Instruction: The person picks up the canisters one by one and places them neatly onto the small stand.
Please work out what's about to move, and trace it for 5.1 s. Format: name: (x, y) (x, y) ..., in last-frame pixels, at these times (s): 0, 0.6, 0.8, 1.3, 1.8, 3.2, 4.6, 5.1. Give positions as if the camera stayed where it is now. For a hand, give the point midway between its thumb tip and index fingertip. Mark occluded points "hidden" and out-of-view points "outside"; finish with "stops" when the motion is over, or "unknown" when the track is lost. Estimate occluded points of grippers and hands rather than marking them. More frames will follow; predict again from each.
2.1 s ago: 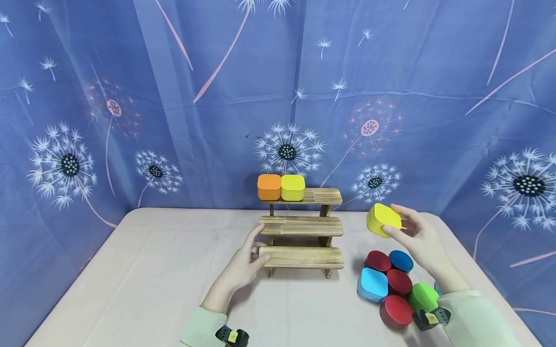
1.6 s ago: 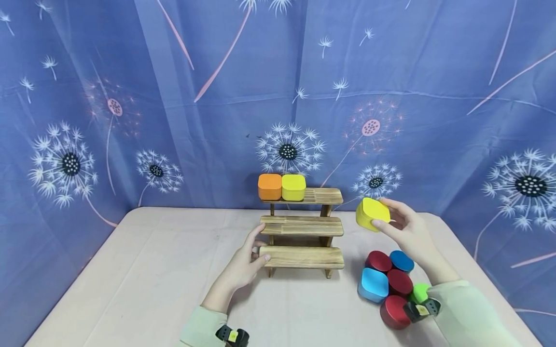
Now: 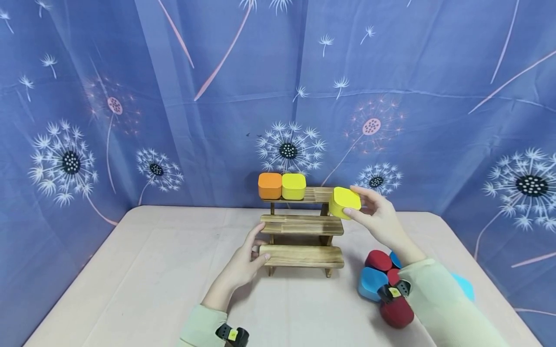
yellow square canister: (345, 202) (335, 196) (331, 194) (325, 188) (321, 189) (317, 186) stops
right hand: (350, 197) (339, 191) (336, 189) (329, 182) (326, 183) (325, 186) (334, 184) (341, 191)

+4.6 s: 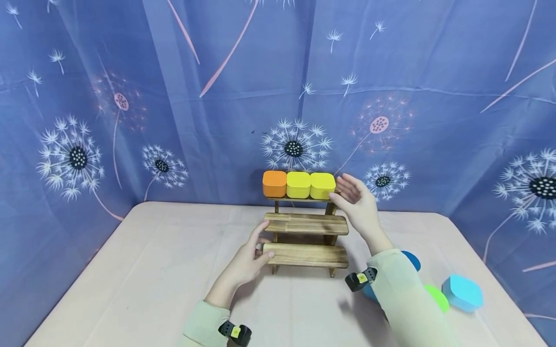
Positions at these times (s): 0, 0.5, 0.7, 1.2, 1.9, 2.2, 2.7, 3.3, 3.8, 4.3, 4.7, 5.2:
light blue square canister: (369, 291) (369, 291) (369, 291) (369, 291) (369, 291) (369, 291) (369, 291) (369, 291) (369, 291) (379, 288) stops
right hand: (340, 183) (346, 191) (350, 194) (359, 202) (371, 218) (374, 227) (380, 242) (381, 254) (378, 270) (375, 282) stops

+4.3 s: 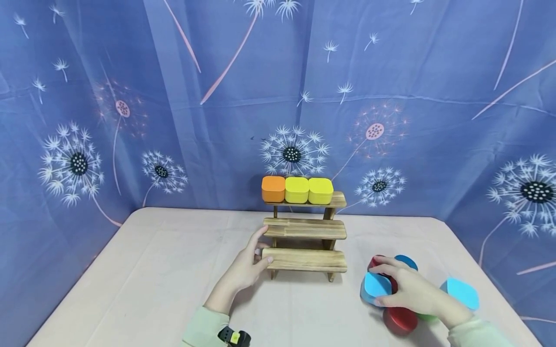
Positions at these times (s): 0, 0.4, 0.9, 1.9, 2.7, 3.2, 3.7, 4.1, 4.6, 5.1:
light blue square canister: (376, 288) (377, 288) (376, 286) (375, 266) (371, 251) (368, 245) (365, 236) (362, 229) (360, 218) (356, 209)
right hand: (373, 286) (374, 288) (375, 285) (376, 265) (373, 248) (370, 240) (367, 230) (365, 224) (362, 214) (361, 204)

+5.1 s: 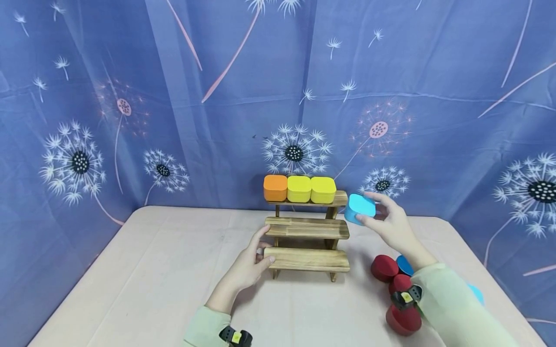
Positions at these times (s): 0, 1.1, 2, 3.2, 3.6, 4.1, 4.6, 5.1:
light blue square canister: (360, 209) (351, 198) (348, 192) stops
right hand: (364, 203) (356, 194) (355, 190) (356, 190) (357, 193) (360, 201) (364, 214) (370, 225)

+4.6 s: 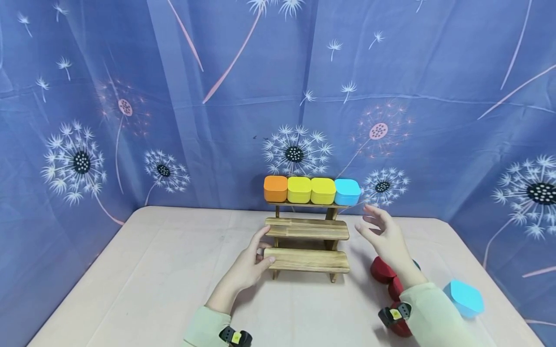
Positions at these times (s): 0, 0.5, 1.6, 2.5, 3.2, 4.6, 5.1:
light blue square canister: (464, 299) (464, 299) (464, 299) (464, 299) (464, 299) (461, 287) (451, 271)
right hand: (364, 214) (370, 226) (408, 248) (446, 261) (461, 275) (461, 281) (454, 266)

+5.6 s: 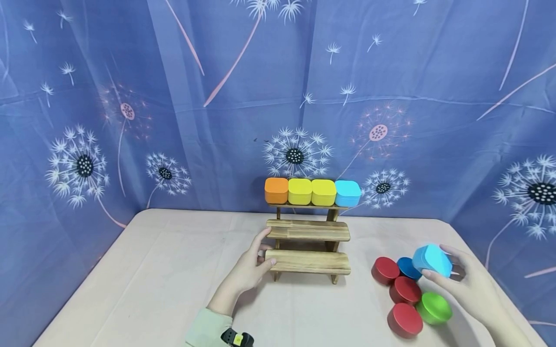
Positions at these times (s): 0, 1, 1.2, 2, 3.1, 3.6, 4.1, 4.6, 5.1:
light blue square canister: (432, 262) (405, 251) (402, 249) (378, 240) (356, 234) (345, 232) (331, 230) (317, 229) (306, 226)
right hand: (436, 257) (409, 248) (406, 245) (382, 239) (361, 232) (349, 230) (336, 228) (321, 226) (310, 224)

